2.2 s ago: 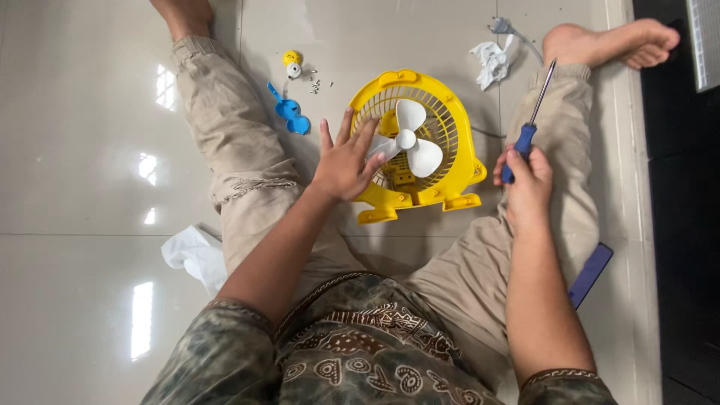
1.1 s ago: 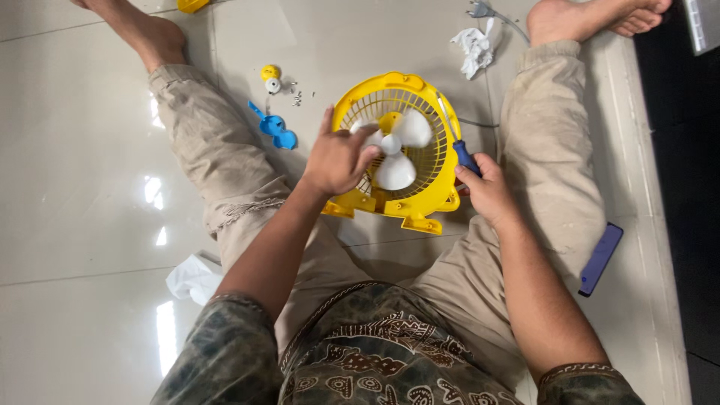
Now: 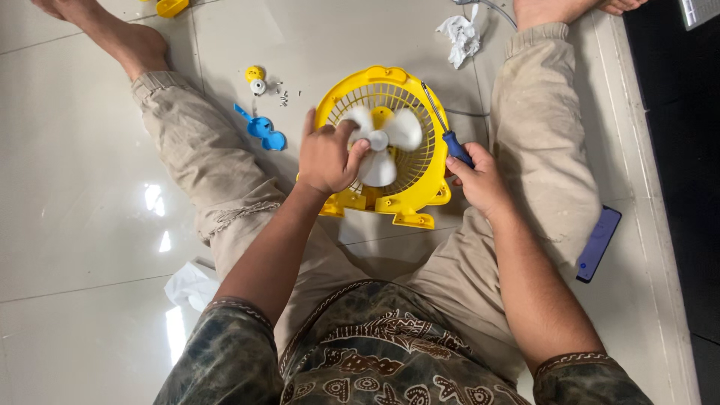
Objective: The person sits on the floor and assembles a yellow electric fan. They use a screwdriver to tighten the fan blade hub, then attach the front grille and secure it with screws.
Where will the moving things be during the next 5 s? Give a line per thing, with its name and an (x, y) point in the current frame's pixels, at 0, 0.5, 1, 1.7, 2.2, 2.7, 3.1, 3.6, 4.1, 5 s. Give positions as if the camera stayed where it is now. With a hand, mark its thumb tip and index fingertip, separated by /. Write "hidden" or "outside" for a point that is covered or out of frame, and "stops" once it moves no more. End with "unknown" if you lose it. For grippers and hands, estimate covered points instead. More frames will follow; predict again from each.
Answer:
yellow fan housing: (380, 146) (381, 147) (380, 144) (376, 143) (368, 143) (381, 141) (381, 141) (381, 141) (381, 141) (358, 135)
blue-handled screwdriver: (447, 132) (451, 130) (470, 120) (453, 122) (451, 131) (474, 120) (445, 111) (531, 182) (608, 238) (481, 162)
left hand: (367, 141)/(355, 124) (379, 147)/(370, 121) (369, 158)/(365, 122) (319, 159)/(325, 162) (321, 161)/(326, 163) (298, 150)/(295, 151) (437, 188)/(420, 126) (350, 162)/(396, 145) (321, 111)/(331, 141) (355, 167)/(345, 119)
right hand: (448, 158)/(449, 157) (451, 155)/(454, 154) (461, 145)/(470, 140) (457, 144)/(469, 131) (456, 149)/(467, 137) (466, 144)/(480, 140) (437, 121)/(436, 116) (512, 175)/(534, 178) (590, 245)/(588, 250) (490, 181)/(498, 166)

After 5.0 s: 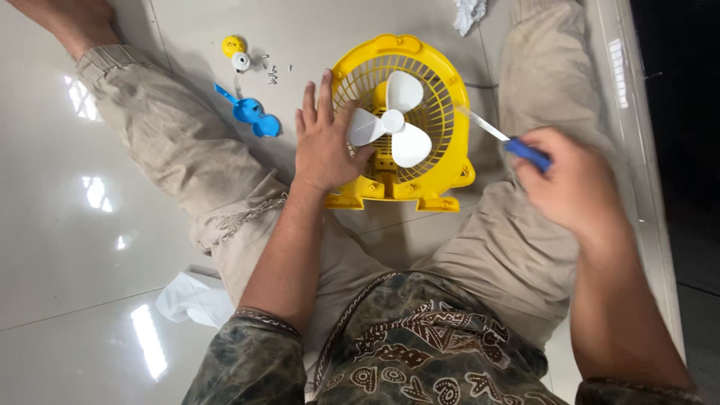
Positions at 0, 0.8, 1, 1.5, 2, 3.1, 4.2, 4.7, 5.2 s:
yellow fan housing: (396, 124) (409, 104) (408, 101) (398, 108) (399, 111) (411, 170) (396, 150) (402, 158) (400, 155)
blue-handled screwdriver: (509, 142) (441, 172) (456, 150) (447, 155) (433, 128) hidden (410, 134) (411, 135) (420, 129)
left hand: (366, 153)/(354, 101) (379, 143)/(359, 119) (384, 153)/(359, 103) (383, 158)/(365, 116) (384, 161)/(359, 108) (379, 169)/(365, 127) (341, 154)/(322, 138) stops
right hand: (520, 161)/(526, 145) (452, 184)/(448, 171) (468, 166)/(473, 155) (458, 166)/(459, 156) (460, 142)/(453, 132) (421, 141)/(428, 138) (430, 140)/(422, 107) (415, 144)/(430, 122) (442, 123)/(427, 95)

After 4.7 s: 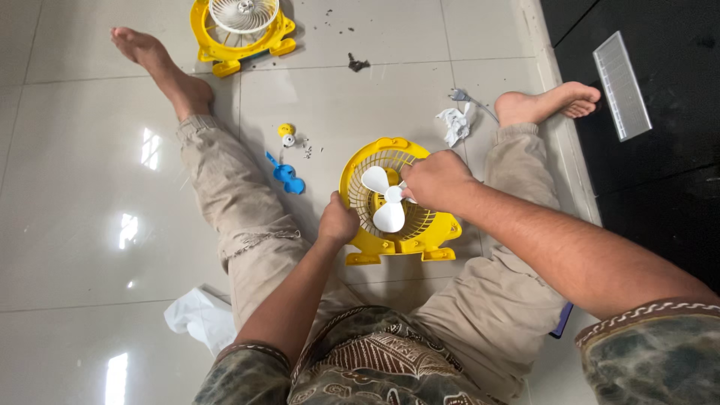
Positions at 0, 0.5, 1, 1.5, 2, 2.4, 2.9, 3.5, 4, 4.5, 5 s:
right hand: (408, 199)/(421, 187) (429, 187)/(420, 166) (422, 194)/(428, 186) (415, 194)/(420, 173) (424, 188)/(421, 184) (432, 192)/(419, 176) (419, 188)/(413, 187) (416, 194)/(423, 189) (423, 189)/(422, 188) (415, 193)/(411, 192) (416, 192)/(408, 190)

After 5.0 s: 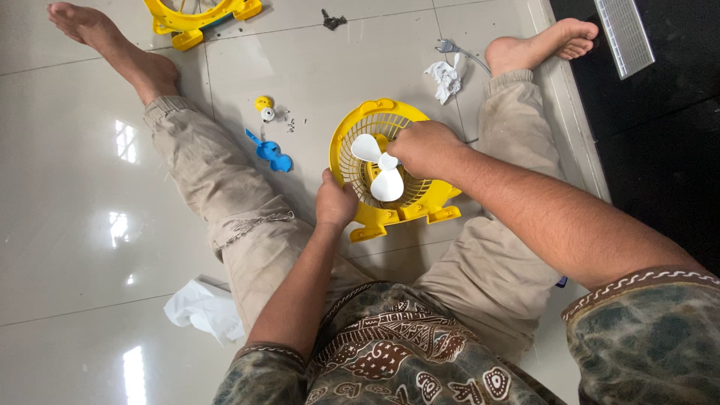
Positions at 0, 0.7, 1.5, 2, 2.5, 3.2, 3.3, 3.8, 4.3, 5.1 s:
yellow fan housing: (389, 169) (390, 168) (398, 169) (387, 168) (387, 180) (386, 160) (384, 157) (383, 156) (387, 148) (388, 155)
white three-blade propeller: (387, 162) (387, 162) (387, 162) (392, 162) (394, 168) (382, 154) (380, 151) (379, 151) (387, 142) (389, 151)
blue-handled screwdriver: hidden hidden (438, 109) (473, 149) (456, 151) (479, 141) (481, 147) (477, 146) (484, 142) (477, 150)
left hand: (347, 184)/(334, 175) (346, 182)/(333, 174) (351, 184)/(331, 170) (391, 195)/(384, 188) (383, 164)/(372, 160) (342, 174)/(328, 167) (340, 169)/(323, 159) (335, 170)/(318, 154) (453, 211)/(444, 188) (369, 170)/(374, 185)
right hand: (411, 161)/(403, 159) (410, 167)/(411, 163) (456, 127)/(452, 103) (464, 166)/(459, 165) (443, 179)/(449, 177) (449, 178)/(456, 168) (451, 178)/(456, 170) (447, 179)/(455, 171) (455, 179)/(464, 172) (451, 184)/(457, 178)

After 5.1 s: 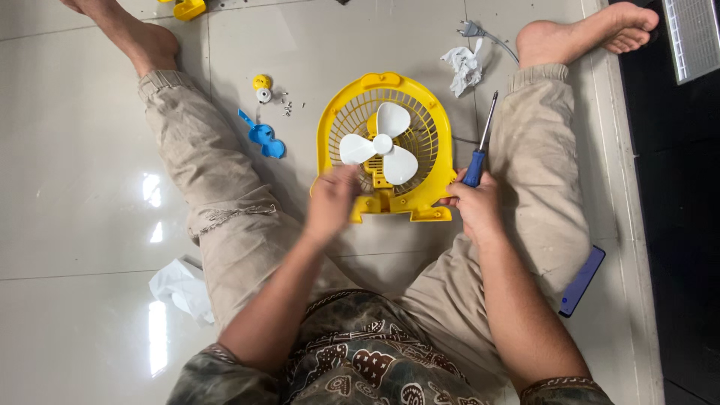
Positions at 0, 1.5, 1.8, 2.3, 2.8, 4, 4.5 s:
yellow fan housing: (384, 147) (399, 166) (389, 166) (384, 165) (383, 164) (378, 167) (378, 168)
white three-blade propeller: (382, 144) (377, 161) (371, 163) (369, 167) (367, 167) (356, 165) (357, 163)
blue-handled screwdriver: (481, 149) (491, 138) (477, 142) (458, 148) (474, 169) hidden (371, 171)
left hand: (354, 168)/(360, 184) (380, 216)/(381, 229) (389, 212)/(371, 198) (368, 200)/(349, 168) (363, 200)/(355, 157) (360, 198)/(364, 152) (361, 197)/(364, 152)
right hand: (449, 184)/(456, 178) (456, 162)/(470, 160) (446, 161)/(459, 162) (430, 178)/(449, 176) (454, 172)/(469, 163) (401, 190)/(399, 181) (390, 178)/(373, 149)

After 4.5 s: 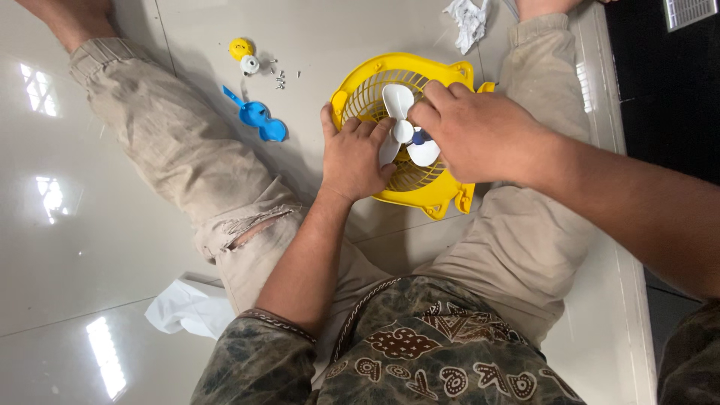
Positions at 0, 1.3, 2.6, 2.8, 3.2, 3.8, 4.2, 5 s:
blue-handled screwdriver: (419, 138) (429, 135) (427, 125) (427, 113) (436, 120) (429, 126) (439, 135) (422, 133)
right hand: (441, 144)/(420, 112) (434, 145)/(456, 109) (423, 127)/(437, 94) (419, 125)/(444, 94) (425, 121)/(421, 98) (428, 123)/(419, 104) (432, 133)/(432, 104) (430, 143)/(440, 115)

